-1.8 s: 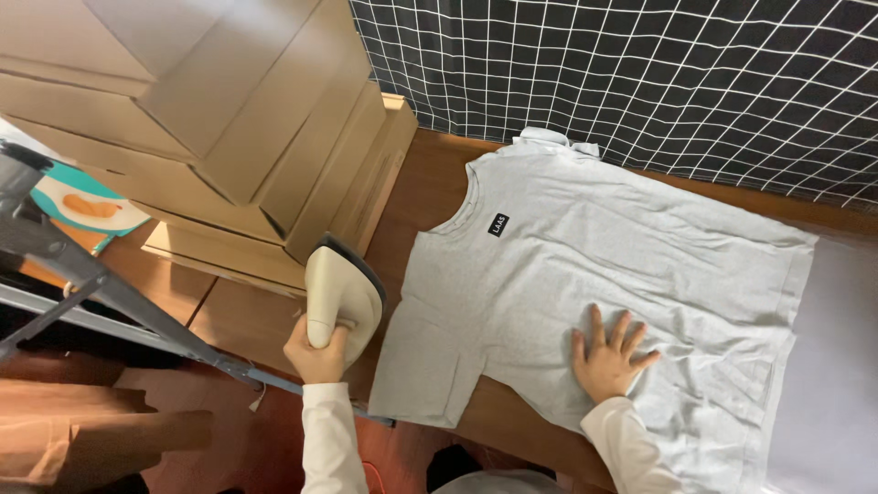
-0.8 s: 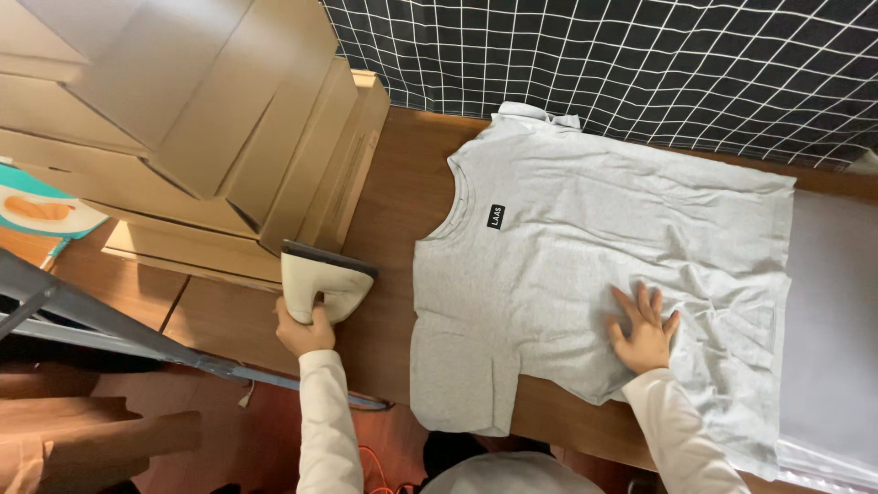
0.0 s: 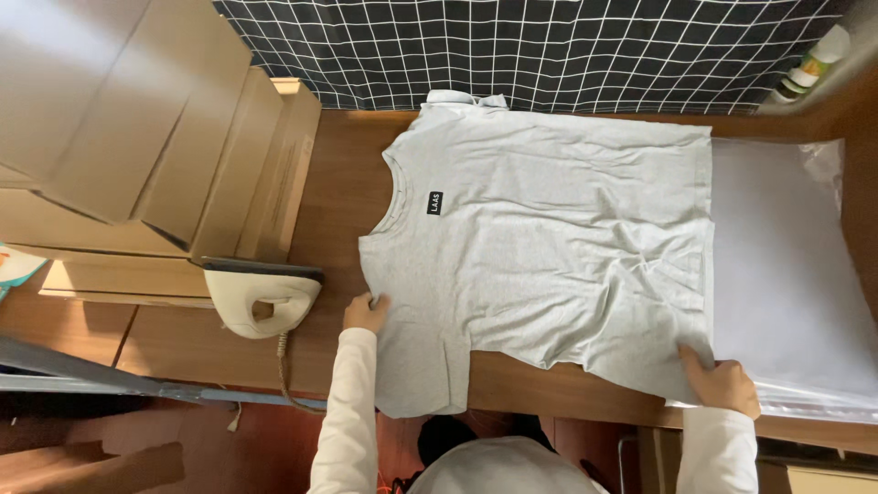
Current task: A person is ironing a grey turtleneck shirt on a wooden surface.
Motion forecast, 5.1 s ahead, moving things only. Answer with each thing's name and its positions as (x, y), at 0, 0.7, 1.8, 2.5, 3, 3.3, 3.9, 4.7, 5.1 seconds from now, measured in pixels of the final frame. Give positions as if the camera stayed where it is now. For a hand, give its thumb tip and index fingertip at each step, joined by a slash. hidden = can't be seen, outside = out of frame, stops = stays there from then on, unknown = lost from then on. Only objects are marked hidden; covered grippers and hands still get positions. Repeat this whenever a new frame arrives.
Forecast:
light grey T-shirt: (556, 247) (578, 289) (566, 215) (563, 204) (562, 203) (559, 194) (565, 220) (552, 258) (551, 270)
left hand: (386, 298)/(376, 314) (433, 373)/(400, 393) (417, 120)/(422, 109) (417, 277)/(386, 261) (402, 283)/(400, 264) (391, 232)/(395, 216) (435, 277)/(413, 260) (396, 355)/(394, 360) (381, 330)/(370, 329)
right hand: (678, 345)/(712, 379) (758, 376)/(768, 401) (724, 132)/(721, 135) (729, 224)/(728, 221) (712, 266)/(720, 258) (729, 232)/(741, 237) (726, 234)/(736, 248) (739, 314)/(727, 306) (747, 280)/(743, 285)

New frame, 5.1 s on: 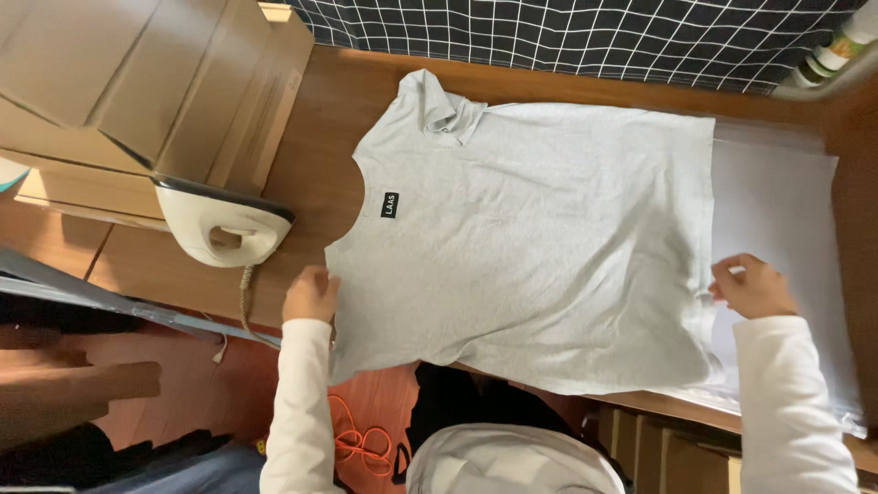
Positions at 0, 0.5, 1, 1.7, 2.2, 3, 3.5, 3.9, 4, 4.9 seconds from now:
light grey T-shirt: (535, 244) (534, 271) (534, 271) (531, 229) (524, 205) (524, 205) (533, 197) (538, 204) (541, 205) (537, 226)
left hand: (338, 278)/(328, 276) (423, 169)/(416, 144) (462, 106)/(437, 97) (470, 46)/(469, 47) (458, 91)/(450, 63) (402, 259)/(382, 226) (364, 318)/(351, 324) (362, 297)/(341, 323) (363, 299)/(347, 324) (381, 291)/(369, 280)
right hand: (717, 269)/(714, 275) (569, 185)/(572, 161) (572, 150)/(581, 125) (588, 144)/(592, 130) (618, 128)/(628, 105) (645, 237)/(656, 214) (680, 312)/(692, 329) (691, 319)/(684, 300) (689, 326)/(684, 309) (699, 304)/(697, 298)

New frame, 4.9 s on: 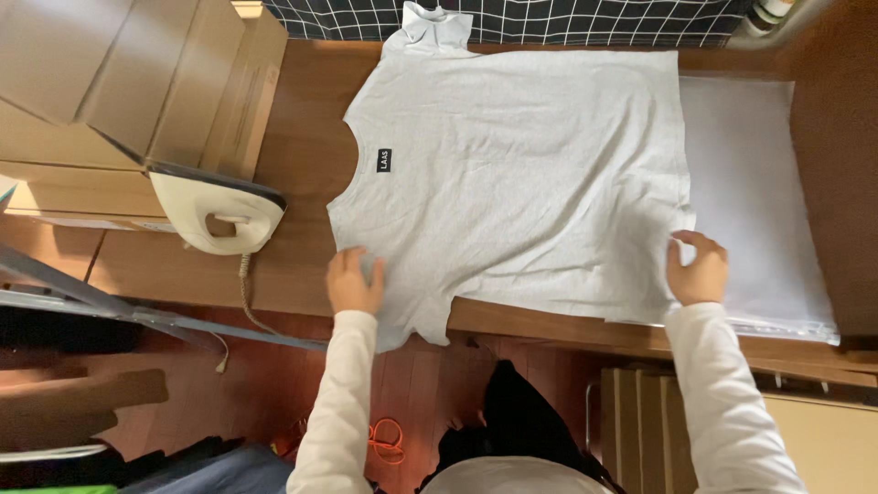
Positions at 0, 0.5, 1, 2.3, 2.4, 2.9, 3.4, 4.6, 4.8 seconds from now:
cream electric iron: (217, 210) (217, 210) (217, 210) (227, 219) (230, 229) (406, 212) (434, 244) (391, 239) (389, 244)
left hand: (377, 263)/(364, 254) (410, 247)/(385, 221) (392, 259)/(361, 229) (216, 231)/(202, 231) (219, 241)/(209, 243) (413, 229)/(402, 210) (351, 255)/(351, 241) (328, 292)/(317, 275) (328, 292)/(317, 274)
right hand: (677, 244)/(675, 238) (589, 218)/(592, 188) (617, 242)/(632, 214) (647, 254)/(657, 233) (660, 251)/(665, 240) (431, 295)/(445, 253) (443, 257)/(452, 242) (394, 236)/(397, 224) (390, 242)/(394, 229)

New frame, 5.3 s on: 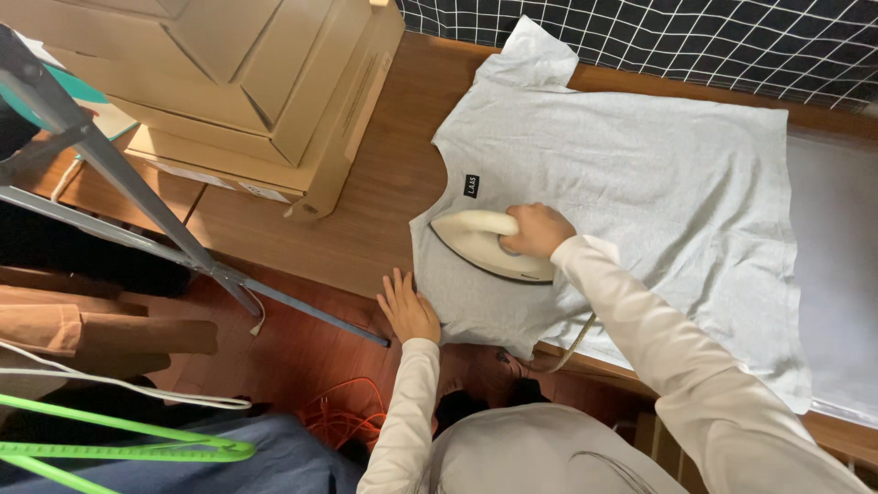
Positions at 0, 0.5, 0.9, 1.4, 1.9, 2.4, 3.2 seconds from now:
cream electric iron: (494, 244) (522, 241) (531, 222) (524, 183) (515, 193) (489, 147) (495, 143)
left hand: (417, 294)/(410, 273) (418, 295)/(412, 274) (449, 273)/(436, 241) (477, 258)/(447, 233) (481, 242)/(452, 214) stops
right hand: (502, 244)/(507, 230) (536, 240)/(536, 224) (542, 219)/(545, 204) (527, 175)/(539, 166) (514, 178)/(531, 196) (485, 127)/(492, 142) (488, 118)/(497, 131)

